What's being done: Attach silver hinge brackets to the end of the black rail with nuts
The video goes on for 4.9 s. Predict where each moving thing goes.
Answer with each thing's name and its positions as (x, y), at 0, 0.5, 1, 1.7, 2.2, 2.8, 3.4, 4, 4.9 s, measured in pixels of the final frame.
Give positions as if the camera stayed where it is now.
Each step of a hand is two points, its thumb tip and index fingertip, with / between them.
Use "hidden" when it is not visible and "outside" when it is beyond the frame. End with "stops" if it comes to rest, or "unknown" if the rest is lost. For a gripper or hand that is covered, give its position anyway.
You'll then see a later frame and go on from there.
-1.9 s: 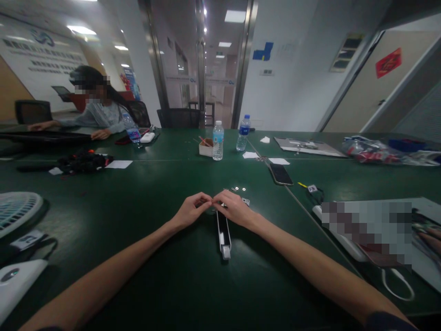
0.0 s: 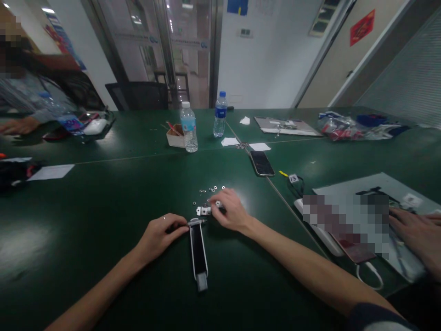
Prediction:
right hand: (212, 205)/(210, 203) (215, 191)/(213, 192) (222, 187)/(219, 186) (218, 195)/(217, 196) (211, 201)/(210, 201) (185, 221)/(186, 222) (183, 223)/(188, 222) (209, 224)/(210, 223) (208, 223)/(207, 225)

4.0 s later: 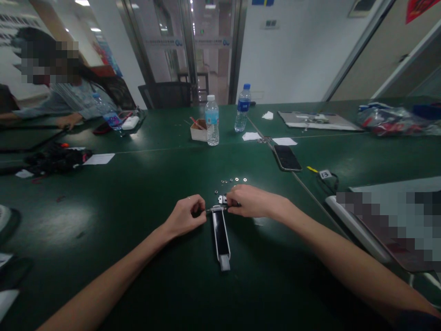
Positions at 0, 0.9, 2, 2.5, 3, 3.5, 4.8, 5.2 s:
left hand: (205, 214)/(204, 212) (209, 214)/(212, 209) (209, 212)/(212, 211) (210, 212)/(210, 204) (207, 213)/(209, 208) (206, 212)/(208, 208) (208, 212)/(214, 208) (209, 212)/(213, 208)
right hand: (232, 211)/(233, 211) (231, 210)/(230, 212) (237, 188)/(238, 189) (219, 199)/(219, 203) (211, 207)/(212, 210) (229, 203)/(228, 204) (228, 208)/(228, 208) (231, 195)/(230, 194)

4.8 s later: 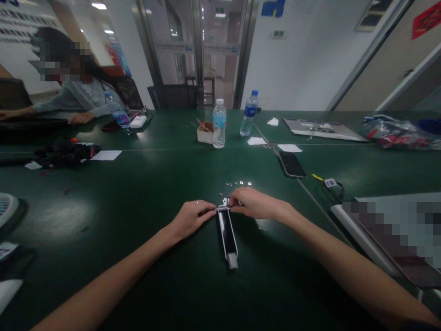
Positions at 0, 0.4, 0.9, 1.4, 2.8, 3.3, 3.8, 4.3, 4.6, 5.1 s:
left hand: (212, 213)/(218, 209) (213, 213)/(218, 209) (214, 214)/(216, 207) (211, 205)/(213, 200) (213, 213)/(214, 210) stops
right hand: (233, 210)/(232, 210) (235, 197)/(234, 196) (235, 189)/(235, 189) (228, 200)/(229, 201) (234, 209)/(235, 213) (231, 187)/(226, 184) (235, 194)/(240, 196) (238, 193)/(241, 196) (218, 206)/(218, 206) (225, 207)/(227, 203)

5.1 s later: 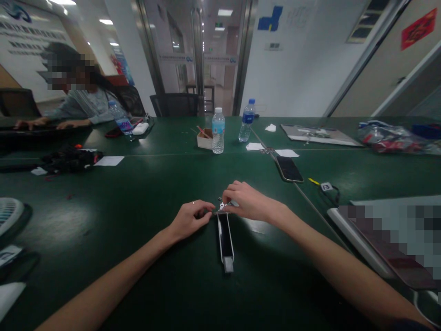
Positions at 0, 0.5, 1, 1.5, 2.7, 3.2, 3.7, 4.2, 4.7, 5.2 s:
silver hinge bracket: hidden hidden hidden hidden hidden (244, 201) (243, 202) (243, 214) (239, 222) (236, 220)
left hand: (210, 214)/(214, 211) (210, 217)/(213, 214) (212, 216)/(215, 209) (212, 218)/(213, 214) (212, 217)/(214, 215) (212, 217)/(214, 214) (212, 216)/(217, 213) (213, 218)/(217, 215) (215, 221)/(219, 217) (216, 221)/(219, 219)
right hand: (224, 211)/(226, 207) (235, 213)/(237, 216) (234, 213)/(234, 216) (234, 215)/(233, 214) (234, 214)/(234, 215) (244, 203)/(243, 200) (248, 205)/(249, 202) (242, 217)/(238, 215) (236, 219)/(232, 219) (234, 220)/(229, 217)

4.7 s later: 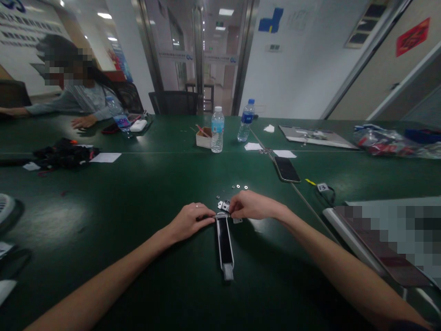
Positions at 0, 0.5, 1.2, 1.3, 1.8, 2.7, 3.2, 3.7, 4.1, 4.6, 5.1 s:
black rail with silver edges: (225, 245) (225, 245) (227, 234) stops
silver hinge bracket: (237, 220) (234, 218) (234, 218) (234, 218) (235, 219) (237, 216) (235, 210) stops
silver hinge bracket: (224, 205) (223, 204) (221, 196) (216, 194) (203, 214) (210, 213) stops
small silver nut: (218, 197) (218, 197) (218, 197) (218, 197) (218, 197) (218, 197) (218, 197) (223, 194) (234, 200) hidden hidden
left hand: (213, 220)/(217, 216) (214, 219)/(217, 217) (212, 210)/(213, 206) (210, 205)/(212, 201) (205, 209)/(206, 206) (211, 211)/(211, 211) stops
right hand: (234, 217)/(230, 217) (233, 219)/(227, 216) (228, 195)/(227, 196) (223, 195)/(223, 196) (233, 212)/(234, 212) (236, 215)/(238, 217) (231, 197)/(228, 197) (224, 195)/(224, 196) (235, 206)/(235, 204) (234, 212)/(232, 209) (235, 209)/(232, 209)

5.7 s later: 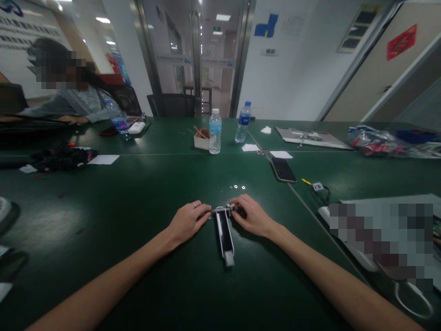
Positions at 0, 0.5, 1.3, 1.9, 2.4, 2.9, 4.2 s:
right hand: (234, 212)/(230, 208) (233, 211)/(230, 209) (233, 209)/(232, 208) (233, 210)/(232, 209) (237, 207)/(235, 207) (245, 190)/(244, 189) (231, 210)/(230, 210)

